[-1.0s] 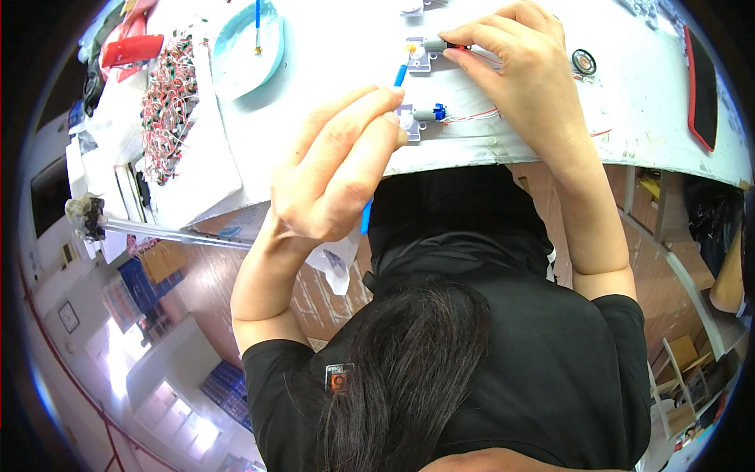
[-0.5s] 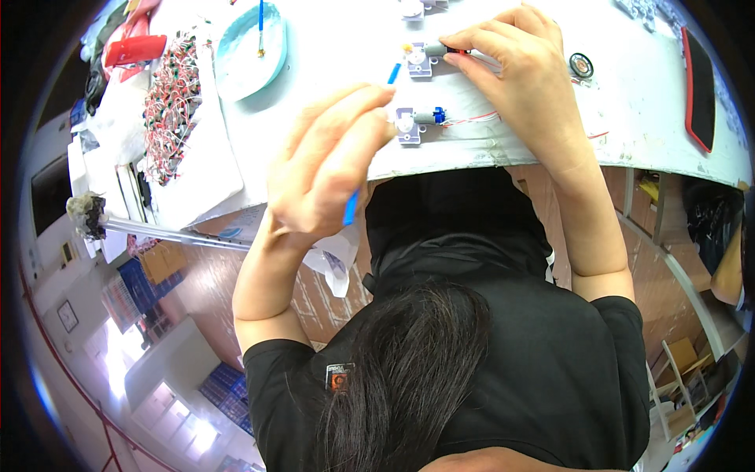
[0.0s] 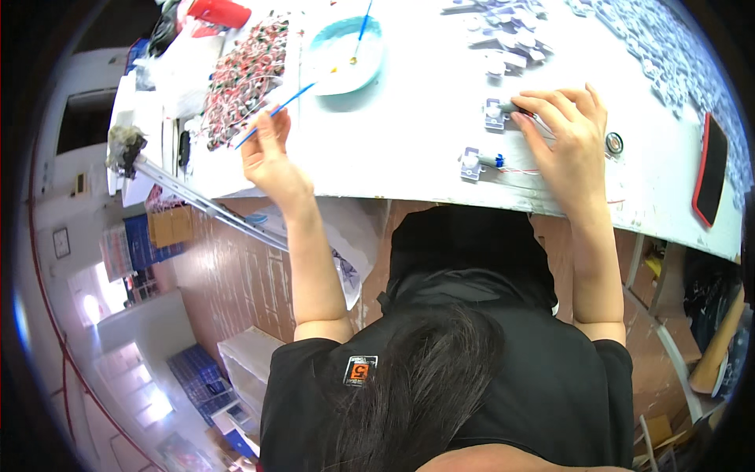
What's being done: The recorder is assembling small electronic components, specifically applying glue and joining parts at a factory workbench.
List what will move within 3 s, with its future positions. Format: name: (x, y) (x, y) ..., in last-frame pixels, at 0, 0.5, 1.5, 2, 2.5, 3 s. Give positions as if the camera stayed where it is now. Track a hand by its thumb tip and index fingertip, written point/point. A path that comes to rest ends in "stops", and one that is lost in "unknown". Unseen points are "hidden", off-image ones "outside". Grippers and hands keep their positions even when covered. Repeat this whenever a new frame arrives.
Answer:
thin blue glue brush: (283, 105) (335, 109) (423, 83) (274, 96) (307, 109) (307, 109)
left hand: (259, 120)/(265, 114) (304, 111)/(308, 103) (433, 81)/(426, 77) (257, 106)/(262, 104) (296, 150)/(312, 142) (308, 170)/(344, 146)
right hand: (522, 116)/(521, 103) (519, 114)/(517, 101) (519, 114)/(515, 99) (506, 170)/(497, 143) outside outside

